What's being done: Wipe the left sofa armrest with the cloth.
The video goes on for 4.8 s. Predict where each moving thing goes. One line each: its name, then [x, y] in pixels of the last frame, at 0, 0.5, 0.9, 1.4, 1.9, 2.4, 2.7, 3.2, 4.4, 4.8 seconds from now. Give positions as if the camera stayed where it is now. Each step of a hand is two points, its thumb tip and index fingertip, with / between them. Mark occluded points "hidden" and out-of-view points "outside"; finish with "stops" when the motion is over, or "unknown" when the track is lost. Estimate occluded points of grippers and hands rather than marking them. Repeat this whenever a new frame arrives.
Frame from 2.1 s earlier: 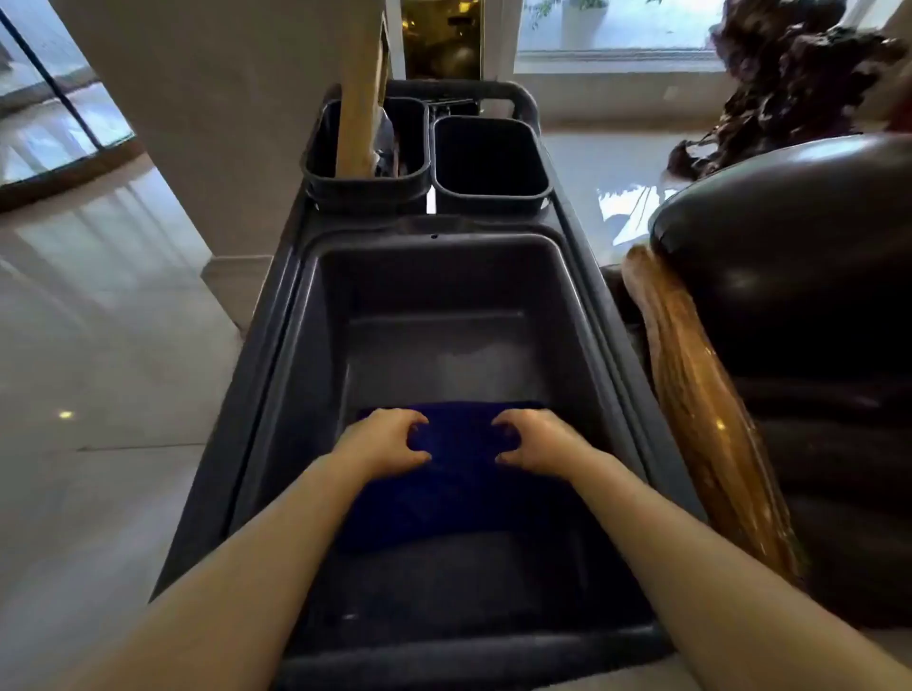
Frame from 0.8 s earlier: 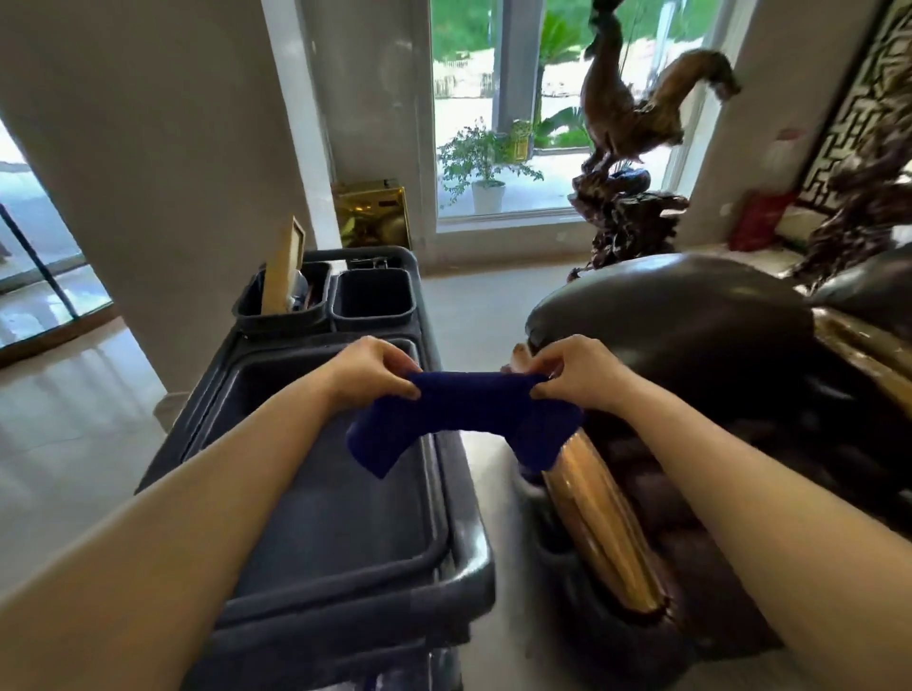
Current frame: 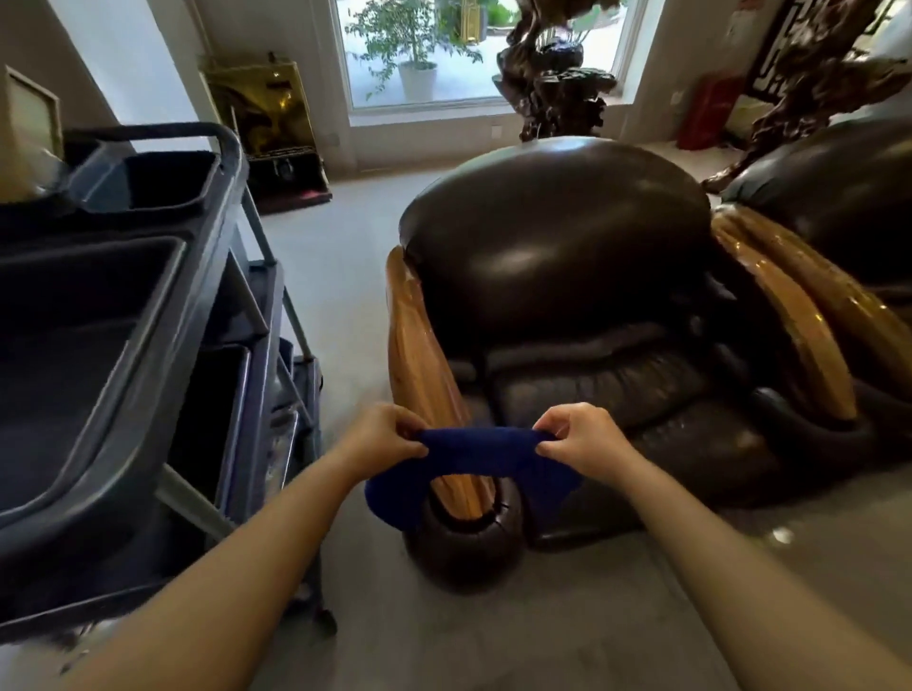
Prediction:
blue cloth: [477, 452] [493, 510] [480, 510] [483, 499] [474, 492] [471, 492] [470, 481] [449, 425] [413, 316] [407, 296]
left hand: [423, 450]/[433, 437] [456, 517]/[467, 511] [448, 488]/[453, 480] [476, 484]/[470, 458] [468, 476]/[458, 449] [459, 470]/[450, 446] [466, 466]/[453, 438] [444, 413]/[432, 390] [409, 314]/[395, 296] [400, 287]/[383, 270]
right hand: [533, 448]/[530, 438] [529, 498]/[523, 490] [503, 486]/[499, 481] [504, 479]/[521, 462] [480, 487]/[506, 474] [478, 486]/[501, 468] [473, 466]/[495, 439] [451, 417]/[462, 390] [414, 319]/[426, 297] [407, 289]/[416, 269]

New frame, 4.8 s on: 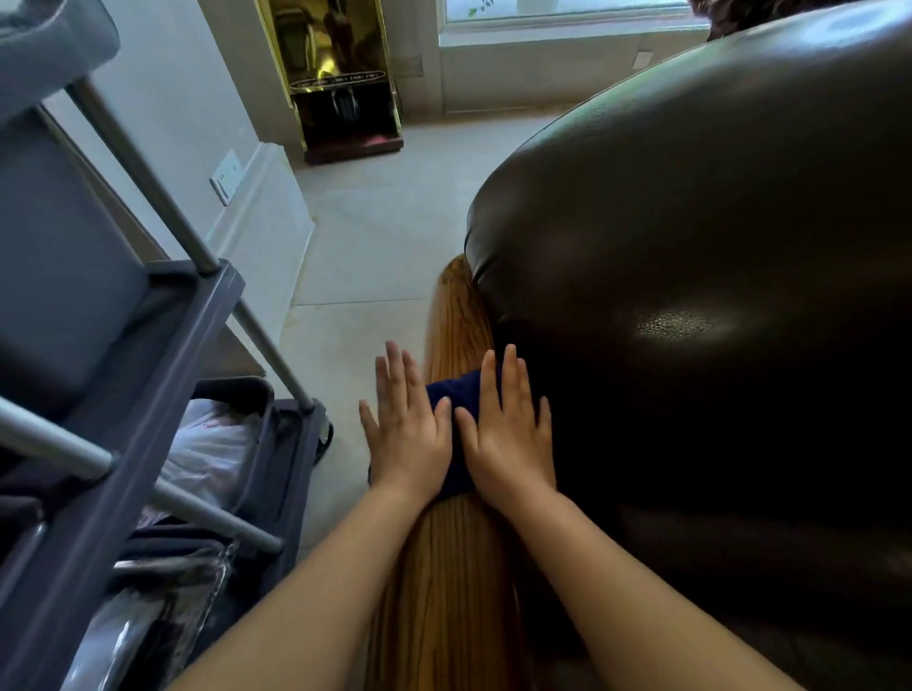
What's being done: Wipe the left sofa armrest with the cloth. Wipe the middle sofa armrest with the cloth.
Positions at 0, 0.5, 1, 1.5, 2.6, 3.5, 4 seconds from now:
blue cloth: [455, 420] [459, 400] [457, 371] [464, 441] hidden hidden hidden
left hand: [442, 393]/[404, 341] [440, 433]/[440, 378] [445, 397]/[436, 344] [426, 434]/[435, 415] unknown
right hand: [459, 402]/[491, 347] [484, 421]/[478, 368] [478, 382]/[474, 346] [495, 425]/[485, 408] unknown

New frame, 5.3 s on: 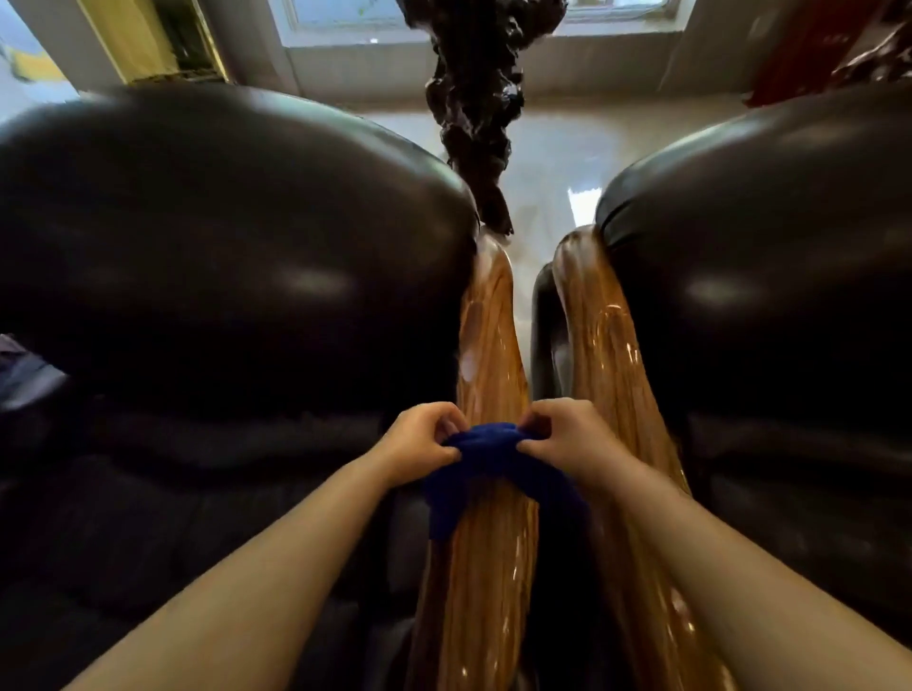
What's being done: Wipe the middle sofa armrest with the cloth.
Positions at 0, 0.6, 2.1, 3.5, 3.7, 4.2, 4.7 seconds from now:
blue cloth: [489, 453] [491, 465] [485, 376] [495, 297] [495, 296] [494, 331] [519, 350]
left hand: [459, 454]/[471, 436] [460, 445]/[461, 421] [472, 366]/[445, 333] [484, 296]/[479, 265] [481, 292]/[481, 264] [477, 331]/[488, 307] [491, 343]/[500, 326]
right hand: [514, 446]/[510, 431] [519, 440]/[523, 414] [499, 354]/[533, 323] [502, 294]/[509, 272] [502, 299]/[505, 274] [505, 333]/[504, 305] [542, 332]/[536, 325]

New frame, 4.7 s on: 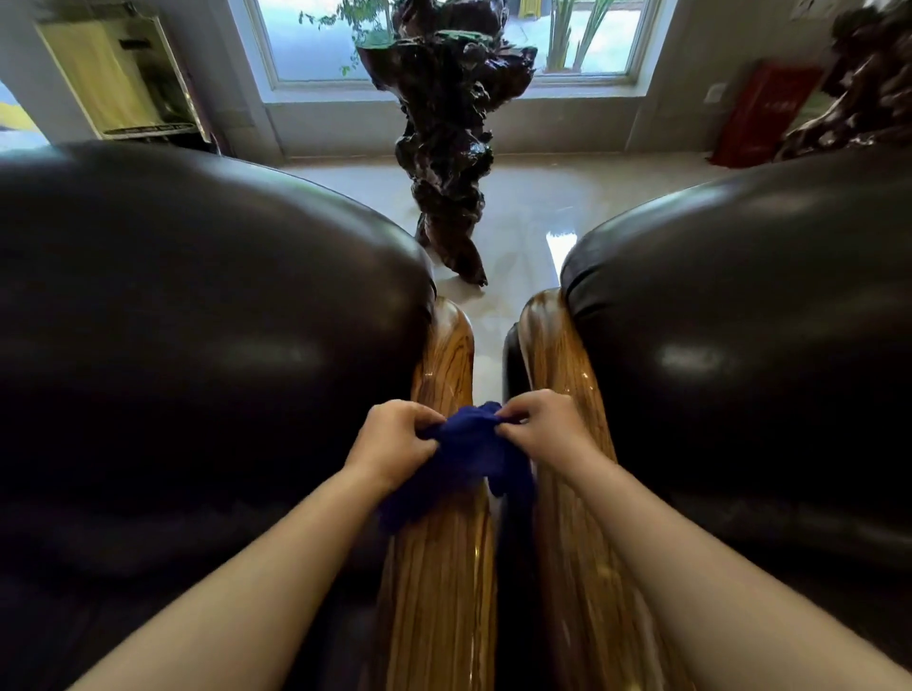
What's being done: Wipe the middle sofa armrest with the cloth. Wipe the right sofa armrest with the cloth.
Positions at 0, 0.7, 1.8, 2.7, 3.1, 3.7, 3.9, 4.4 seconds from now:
blue cloth: [467, 447] [723, 651] outside outside outside [618, 571] [601, 504] [598, 469]
left hand: [433, 441]/[446, 418] [658, 649]/[670, 581] outside outside outside [603, 543]/[569, 497] [590, 475]/[560, 435] [584, 484]/[590, 443]
right hand: [495, 424]/[488, 416] [814, 587]/[789, 572] outside outside outside/[727, 663] [622, 512]/[652, 469] [606, 455]/[637, 419] [605, 484]/[613, 441]

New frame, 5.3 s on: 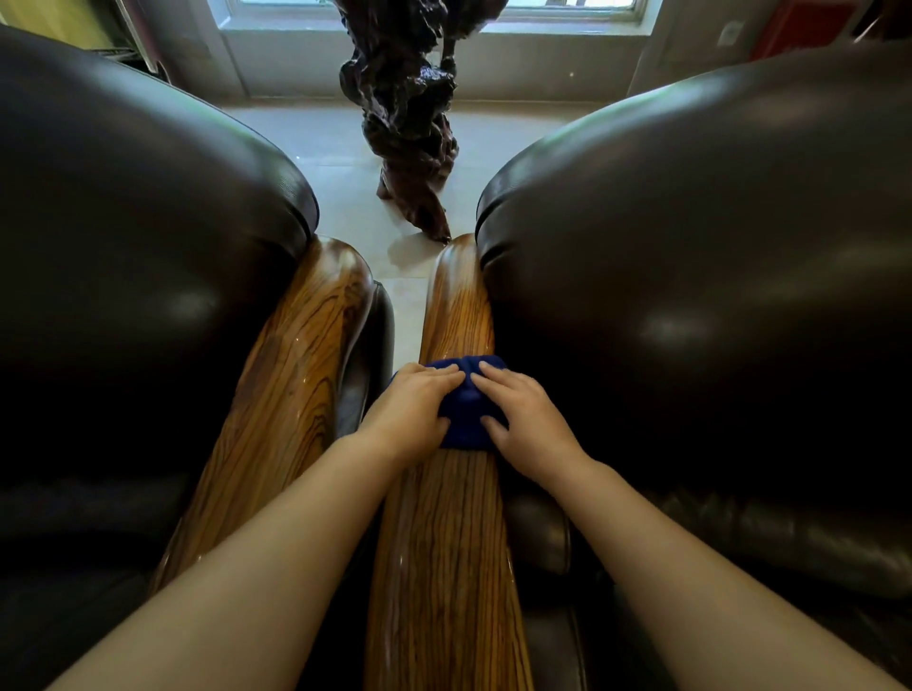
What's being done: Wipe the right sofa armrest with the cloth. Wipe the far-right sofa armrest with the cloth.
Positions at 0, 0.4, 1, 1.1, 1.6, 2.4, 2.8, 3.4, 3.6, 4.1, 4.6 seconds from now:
blue cloth: [466, 405] [467, 455] [790, 459] hidden hidden hidden hidden outside outside outside outside
left hand: [446, 410]/[465, 360] [442, 452]/[463, 415] [687, 384]/[728, 294] unknown
right hand: [482, 412]/[474, 363] [486, 448]/[475, 426] outside unknown

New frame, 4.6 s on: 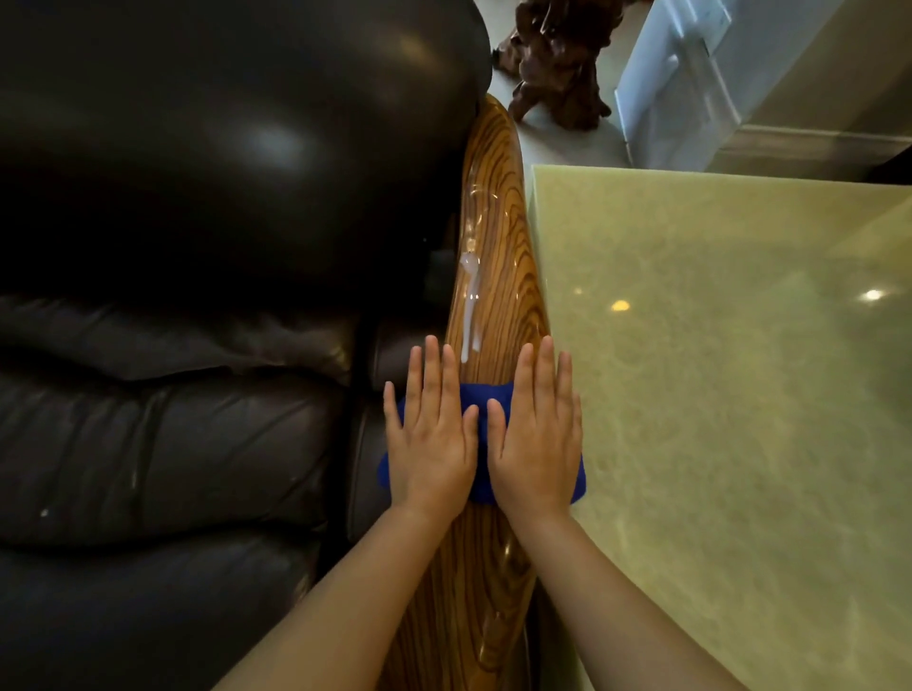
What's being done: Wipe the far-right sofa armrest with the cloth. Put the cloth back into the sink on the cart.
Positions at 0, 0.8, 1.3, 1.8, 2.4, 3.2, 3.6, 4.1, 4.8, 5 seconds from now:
blue cloth: [482, 439] [496, 263] [496, 258] [495, 212] [501, 211] [518, 191] hidden hidden hidden hidden
left hand: [465, 404]/[438, 348] [476, 245]/[453, 183] [477, 279]/[479, 228] [480, 235]/[480, 172] [480, 211]/[487, 178] [482, 182]/[494, 159] unknown
right hand: [497, 397]/[534, 349] [520, 238]/[553, 191] [512, 285]/[517, 240] [502, 239]/[517, 174] [516, 217]/[516, 189] [552, 186]/[537, 165] unknown

